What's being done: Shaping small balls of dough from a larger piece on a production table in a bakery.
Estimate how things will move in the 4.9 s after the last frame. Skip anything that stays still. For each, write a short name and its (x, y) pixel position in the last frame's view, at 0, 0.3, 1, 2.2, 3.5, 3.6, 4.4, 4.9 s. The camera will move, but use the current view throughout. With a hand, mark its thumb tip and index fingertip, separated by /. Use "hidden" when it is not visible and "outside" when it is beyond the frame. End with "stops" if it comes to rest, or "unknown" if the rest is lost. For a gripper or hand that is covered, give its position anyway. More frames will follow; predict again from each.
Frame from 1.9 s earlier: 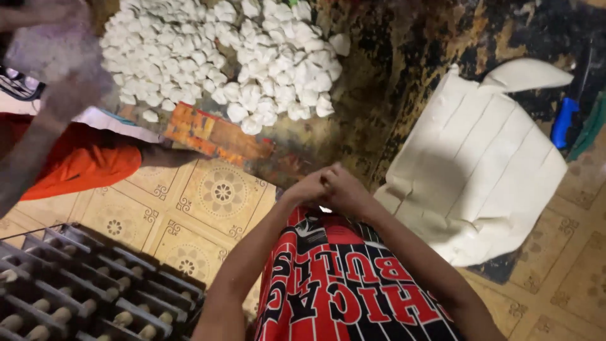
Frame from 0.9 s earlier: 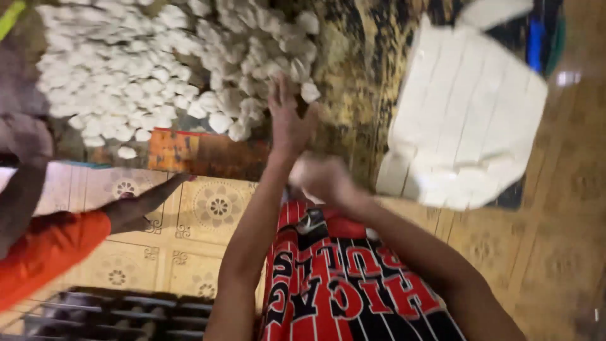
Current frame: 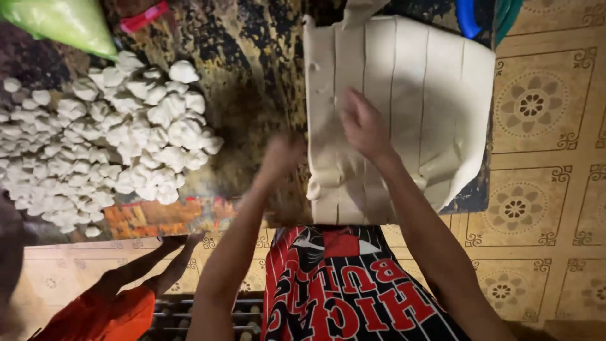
long dough strip: (321, 118) (320, 126) (247, 194) (282, 174) (282, 188) (283, 186) (285, 180) (282, 186)
left hand: (303, 145)/(301, 145) (318, 50)/(322, 25) (201, 233)/(181, 220) (232, 240)/(215, 225) (218, 252)/(231, 252) (229, 247)/(240, 249) (246, 248)/(250, 245) (207, 235)/(220, 234)
right hand: (345, 111)/(351, 88) (339, 95)/(338, 64) (262, 208)/(268, 196) (239, 240)/(229, 222) (231, 268)/(236, 257) (236, 266)/(245, 255) (260, 259)/(239, 244) (249, 264)/(245, 250)

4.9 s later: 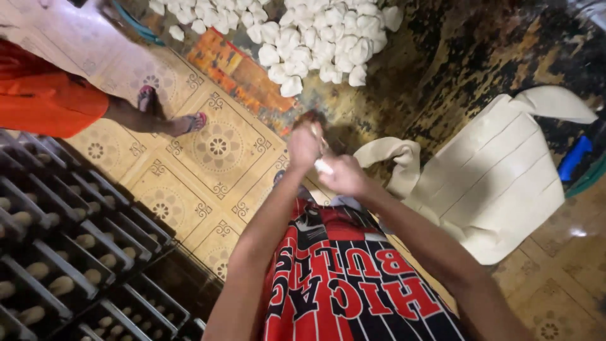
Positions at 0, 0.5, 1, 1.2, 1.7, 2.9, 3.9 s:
long dough strip: (381, 150) (385, 149) (385, 152) (393, 158) (392, 158) (391, 164) (394, 167)
left hand: (320, 124)/(317, 134) (338, 169)/(341, 160) (335, 137)/(326, 150) (332, 130)/(307, 97) (347, 166)/(350, 156) (350, 161)/(352, 149) (362, 142)/(357, 146)
right hand: (320, 175)/(322, 163) (337, 180)/(340, 158) (324, 180)/(322, 171) (330, 144)/(339, 127) (340, 167)/(341, 161) (346, 174)/(346, 165) (348, 163)/(358, 150)

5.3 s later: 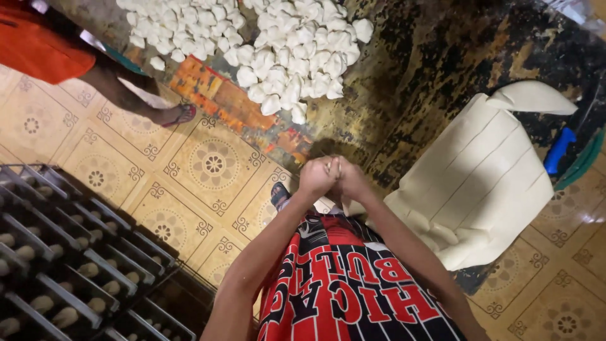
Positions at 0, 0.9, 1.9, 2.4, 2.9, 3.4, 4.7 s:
long dough strip: (346, 188) (361, 181) (339, 186) (315, 199) (327, 183) (337, 175) (345, 176)
left hand: (340, 161)/(336, 168) (331, 161)/(309, 121) (335, 154)/(330, 163) (313, 104)/(306, 108) (329, 192)/(332, 175) (343, 168)/(340, 167) (350, 164)/(347, 171)
right hand: (323, 184)/(329, 165) (327, 176)/(333, 155) (319, 183)/(327, 178) (309, 213)/(309, 199) (329, 196)/(331, 169) (330, 186)/(339, 154) (338, 173)/(346, 175)

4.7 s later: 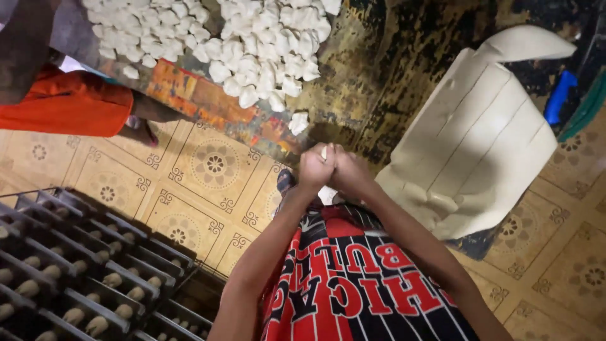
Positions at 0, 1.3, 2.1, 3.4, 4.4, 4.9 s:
long dough strip: (328, 158) (428, 152) (473, 152) hidden hidden hidden
curved tapered dough offcut: (526, 43) (526, 43) (543, 79) (344, 162) (327, 135) (304, 168)
left hand: (332, 145)/(331, 153) (330, 102)/(341, 79) (510, 105)/(522, 77) (343, 180)/(336, 150) (325, 114)/(307, 87) (288, 177)/(290, 161)
right hand: (316, 156)/(328, 157) (429, 153)/(433, 147) (475, 149)/(469, 151) (355, 179)/(354, 155) (334, 129)/(338, 105) (315, 182)/(318, 156)

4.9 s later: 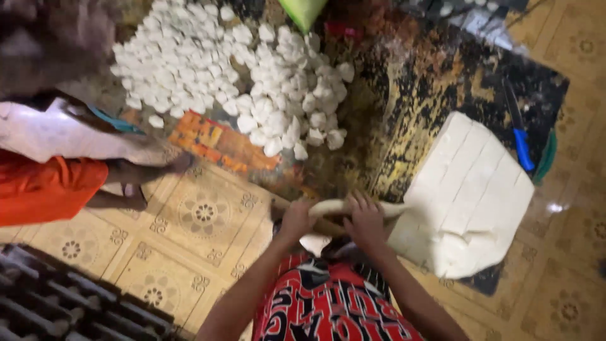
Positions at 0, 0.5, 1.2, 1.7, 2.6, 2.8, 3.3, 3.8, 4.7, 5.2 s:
curved tapered dough offcut: (336, 207) (381, 216) (381, 217) (370, 206) (373, 209) (366, 208) (363, 212) (361, 210) (384, 192) (367, 206)
left hand: (317, 217)/(318, 202) (345, 205)/(344, 203) (344, 175)/(346, 185) (348, 198)/(346, 201) (355, 208)/(353, 197) (352, 195)/(351, 197) (352, 178)/(349, 186) (362, 205)/(358, 198) (363, 163)/(337, 134) (370, 194)/(365, 211)
right hand: (345, 221)/(349, 197) (353, 228)/(355, 205) (343, 228)/(346, 219) (346, 231)/(349, 194) (348, 217)/(342, 198) (350, 228)/(353, 192) (357, 221)/(359, 214) (353, 215)/(354, 195) (365, 204)/(374, 174) (359, 224)/(360, 190)

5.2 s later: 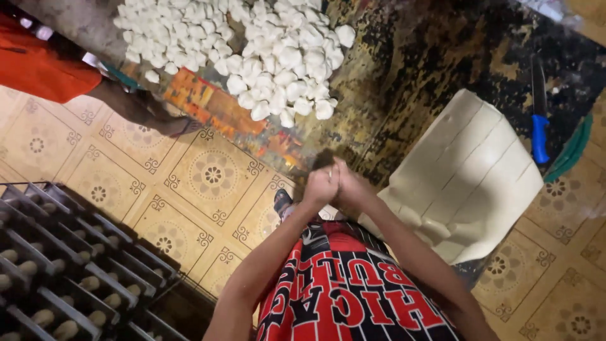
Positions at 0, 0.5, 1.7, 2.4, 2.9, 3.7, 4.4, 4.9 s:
long dough strip: (423, 147) (423, 147) (423, 147) (418, 162) (351, 163) (376, 177) (375, 171) (387, 174)
left hand: (340, 166)/(336, 183) (342, 167)/(335, 177) (411, 180)/(404, 182) (424, 157)/(412, 153) (312, 173)/(318, 142) (333, 202)/(331, 176) (300, 187)/(292, 157) (310, 184)/(311, 187)
right hand: (323, 195)/(333, 161) (331, 192)/(340, 193) (476, 167)/(485, 153) (438, 171)/(458, 143) (364, 187)/(403, 184) (383, 176)/(399, 158) (315, 191)/(322, 172) (309, 217)/(314, 182)

